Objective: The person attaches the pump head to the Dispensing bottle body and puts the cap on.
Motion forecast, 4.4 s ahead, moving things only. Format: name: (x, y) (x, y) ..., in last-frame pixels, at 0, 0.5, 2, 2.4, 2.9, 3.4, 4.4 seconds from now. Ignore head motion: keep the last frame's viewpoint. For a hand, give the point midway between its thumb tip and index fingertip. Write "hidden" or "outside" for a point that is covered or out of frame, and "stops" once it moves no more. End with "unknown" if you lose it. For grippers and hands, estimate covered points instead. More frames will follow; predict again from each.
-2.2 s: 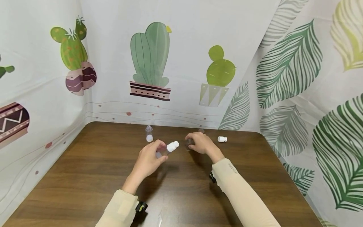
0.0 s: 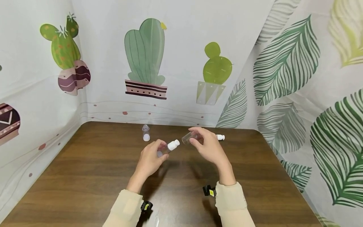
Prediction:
clear plastic cap: (189, 137) (187, 136) (183, 139) (182, 140) (181, 141) (180, 143) (177, 145)
right hand: (191, 136) (190, 134) (184, 138) (183, 139) (182, 140) (180, 142) (178, 144)

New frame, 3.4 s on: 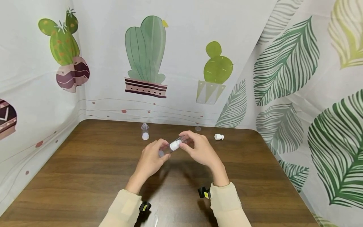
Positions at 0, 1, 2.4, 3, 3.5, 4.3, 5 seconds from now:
clear bottle with white pump: (168, 149) (168, 149) (169, 149) (169, 149) (169, 149) (171, 150) (164, 142)
clear plastic cap: (180, 142) (177, 144) (177, 145) (178, 145) (178, 145) (179, 145) (170, 135)
left hand: (170, 152) (170, 152) (172, 153) (172, 152) (173, 152) (175, 153) (167, 144)
right hand: (180, 141) (179, 143) (180, 144) (181, 145) (181, 145) (182, 145) (189, 137)

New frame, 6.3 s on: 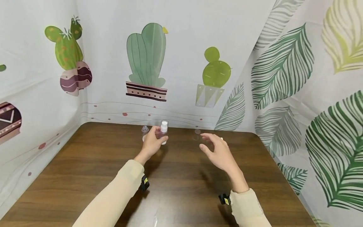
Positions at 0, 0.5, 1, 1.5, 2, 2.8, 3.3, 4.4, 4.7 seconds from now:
left hand: (165, 134) (166, 134) (167, 134) (167, 135) (163, 134) (145, 131) (139, 132) (145, 134) (147, 133)
right hand: (202, 141) (202, 142) (202, 142) (201, 142) (205, 142) (208, 140) (213, 139) stops

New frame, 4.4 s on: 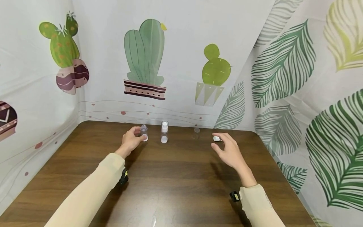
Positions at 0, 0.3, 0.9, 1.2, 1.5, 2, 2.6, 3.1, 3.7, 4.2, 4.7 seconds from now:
clear bottle body: (144, 132) (144, 133) (145, 134) (145, 135) (147, 137) (149, 142) (156, 148) (159, 151) (163, 154) (163, 153) (163, 151)
left hand: (144, 133) (146, 132) (147, 133) (148, 134) (150, 136) (152, 142) (160, 149) (164, 153) (167, 156) (166, 154) (166, 153)
right hand: (214, 140) (214, 140) (217, 137) (219, 136) (220, 134) (219, 134) (219, 137) (218, 138) (218, 139) (217, 137) (212, 134)

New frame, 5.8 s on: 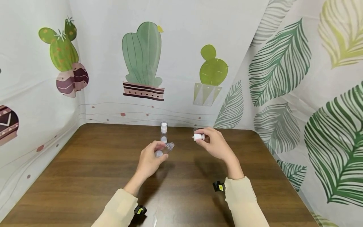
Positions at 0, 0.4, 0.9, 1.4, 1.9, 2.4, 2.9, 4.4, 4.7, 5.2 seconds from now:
white pump head: (199, 137) (193, 139) (190, 139) (188, 139) (185, 142) (183, 142) (181, 144) stops
left hand: (167, 151) (169, 152) (170, 151) (171, 152) (170, 153) (171, 153) (172, 153) stops
right hand: (197, 138) (191, 140) (187, 141) (185, 140) (183, 143) (181, 144) stops

